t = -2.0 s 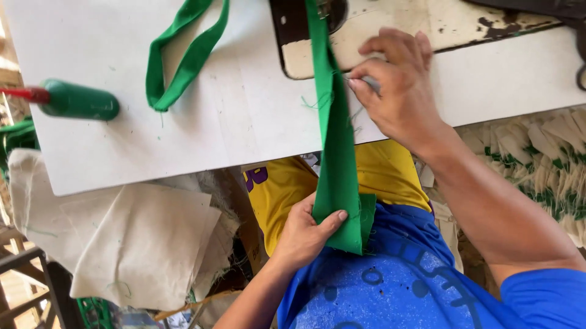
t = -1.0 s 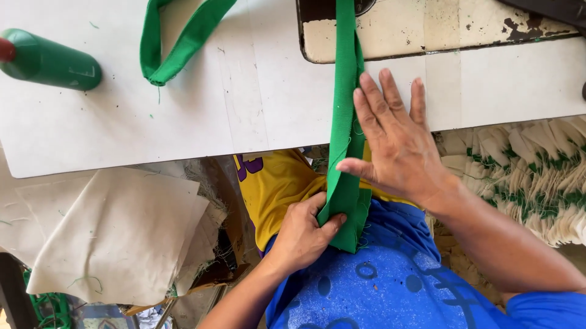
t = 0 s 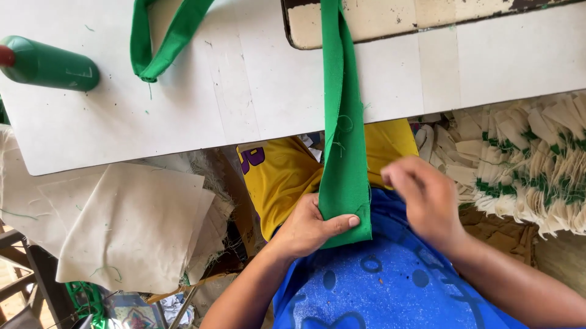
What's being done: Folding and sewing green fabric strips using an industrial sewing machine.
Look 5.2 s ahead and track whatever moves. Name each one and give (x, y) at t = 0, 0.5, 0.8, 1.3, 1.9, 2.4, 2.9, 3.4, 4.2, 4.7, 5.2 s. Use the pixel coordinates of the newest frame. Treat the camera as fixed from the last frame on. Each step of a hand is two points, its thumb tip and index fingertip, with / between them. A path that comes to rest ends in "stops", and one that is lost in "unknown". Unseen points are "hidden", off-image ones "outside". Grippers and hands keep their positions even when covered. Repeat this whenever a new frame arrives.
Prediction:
green fabric strip: (343, 128) (322, 140) (330, 137) (343, 140) (345, 141) (341, 138) (345, 137) (346, 137) (344, 133) (345, 137) (345, 138)
left hand: (361, 219)/(353, 218) (331, 237)/(333, 231) (342, 229)/(347, 216) (351, 220)/(356, 228) (353, 216)/(348, 223) (357, 219)/(354, 225) (360, 224)/(359, 230) (353, 217)/(353, 204) (343, 191)/(338, 194) (351, 187)/(350, 193) (348, 187)/(351, 193)
right hand: (390, 186)/(383, 182) (388, 157)/(364, 128) (318, 250)/(316, 220) (363, 146)/(351, 130) (344, 223)/(340, 184) (330, 172)/(363, 116) (396, 189)/(390, 175) (356, 184)/(360, 183) (353, 188)/(361, 187) (354, 188)/(350, 183) (355, 187)/(354, 185)

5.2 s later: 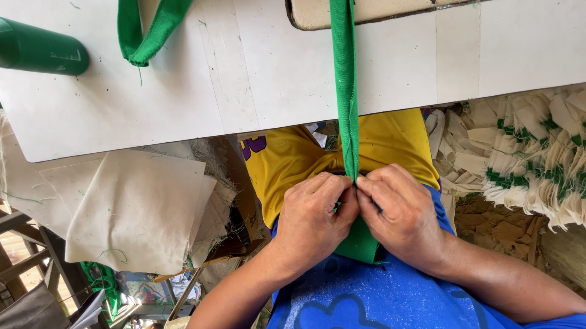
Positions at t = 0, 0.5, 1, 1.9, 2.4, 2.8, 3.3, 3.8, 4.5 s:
green fabric strip: (348, 133) (336, 133) (350, 129) (359, 109) (356, 109) (355, 110) (359, 109) (356, 101) (353, 103)
left hand: (349, 184)/(352, 191) (341, 192)/(338, 193) (323, 143)/(342, 121) (363, 62)/(339, 72) (350, 59)/(337, 72) (340, 52)/(329, 65) (355, 65)/(343, 75) (357, 54)/outside (347, 54)/outside
right hand: (357, 184)/(355, 182) (367, 196)/(347, 179) (358, 173)/(351, 166) (367, 168)/(362, 175) (370, 170)/(360, 166) (372, 179)/(358, 165) (359, 171)/(355, 168) (359, 180)/(350, 168) (364, 177)/(354, 168)

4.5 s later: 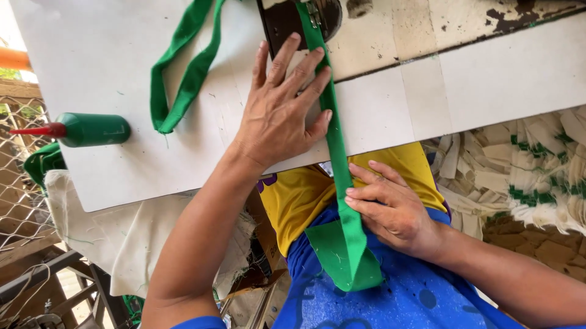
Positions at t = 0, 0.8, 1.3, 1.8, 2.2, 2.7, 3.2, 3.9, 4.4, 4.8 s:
green fabric strip: (336, 151) (327, 128) (327, 114) (325, 110) (320, 97) (326, 97) (324, 83) (324, 108) (321, 115) (322, 126)
left hand: (330, 110)/(327, 70) (320, 82)/(319, 53) (324, 93)/(322, 68) (328, 89)/(317, 77) (322, 74)/(315, 63) (304, 54)/(305, 59) (299, 56)/(299, 40) (347, 202)/(328, 179) (339, 222)/(330, 232) (325, 216)/(321, 202)
right hand: (358, 211)/(347, 204) (339, 177)/(330, 170) (341, 151)/(329, 144) (338, 122)/(331, 118) (331, 95)/(325, 93) (353, 83)/(331, 69) (364, 63)/(352, 54) (365, 193)/(365, 182) (374, 165)/(375, 167) (342, 154)/(349, 127)

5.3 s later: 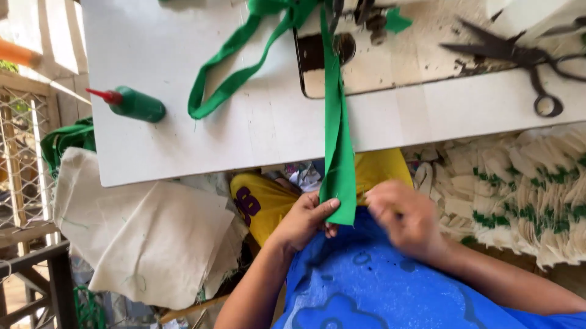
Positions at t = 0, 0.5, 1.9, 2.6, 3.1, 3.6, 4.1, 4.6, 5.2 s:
green fabric strip: (337, 133) (343, 133) (341, 147) (335, 148) (332, 151) (332, 152) (328, 154) (327, 150) (345, 129)
left hand: (340, 203)/(338, 211) (356, 202)/(350, 212) (341, 217)/(340, 223) (338, 219)/(333, 228) (336, 226)/(333, 233) (334, 228)/(331, 235) (335, 234)/(332, 235) (323, 232)/(321, 233) (334, 172)/(340, 172)
right hand: (364, 210)/(361, 202) (346, 193)/(352, 198) (350, 212)/(361, 221) (344, 221)/(354, 229) (343, 224)/(350, 230) (343, 225)/(346, 230) (341, 229)/(337, 229) (337, 224)/(339, 224) (349, 215)/(347, 217)

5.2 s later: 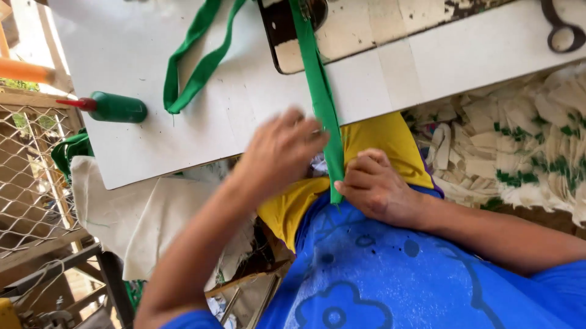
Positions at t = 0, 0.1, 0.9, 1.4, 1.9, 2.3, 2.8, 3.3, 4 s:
green fabric strip: (322, 102) (320, 96) (320, 88) (323, 84) (323, 92) (320, 81) (323, 93) stops
left hand: (317, 151)/(323, 150) (326, 129)/(328, 135) (332, 131)/(327, 138) (335, 139)/(333, 134) (316, 116)/(318, 113) (323, 135)/(334, 135) (322, 116)/(321, 109) (336, 141)/(332, 134) (310, 84)/(316, 83)
right hand: (340, 193)/(340, 195) (340, 188)/(342, 192) (349, 190)/(351, 190) (359, 194)/(353, 184) (346, 196)/(341, 193) (333, 190)/(336, 189) (342, 193)/(343, 192) (347, 191)/(352, 197) (345, 192)/(343, 188)

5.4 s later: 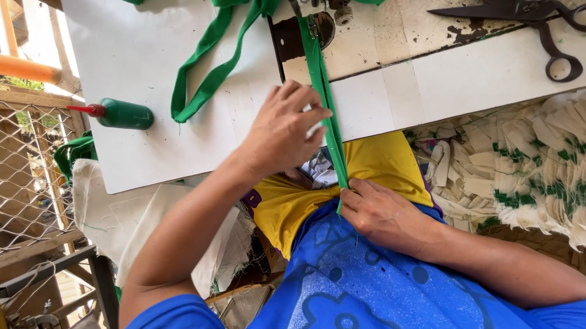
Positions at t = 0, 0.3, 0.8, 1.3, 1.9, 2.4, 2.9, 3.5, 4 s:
green fabric strip: (330, 119) (331, 118) (328, 119) (330, 136) (329, 126) (332, 127) (327, 123) (325, 109) (332, 131)
left hand: (313, 125)/(325, 114) (324, 128)/(324, 128) (327, 206)/(331, 204) (337, 123)/(330, 119) (339, 107)/(334, 102) (343, 145)/(322, 129) (314, 91)/(329, 96) (343, 152)/(335, 146) (328, 126)/(331, 123)
right hand: (348, 207)/(346, 206) (346, 209)/(343, 205) (344, 206)/(341, 204) (337, 201)/(339, 202) (339, 208)/(339, 206) (341, 209)/(344, 209) stops

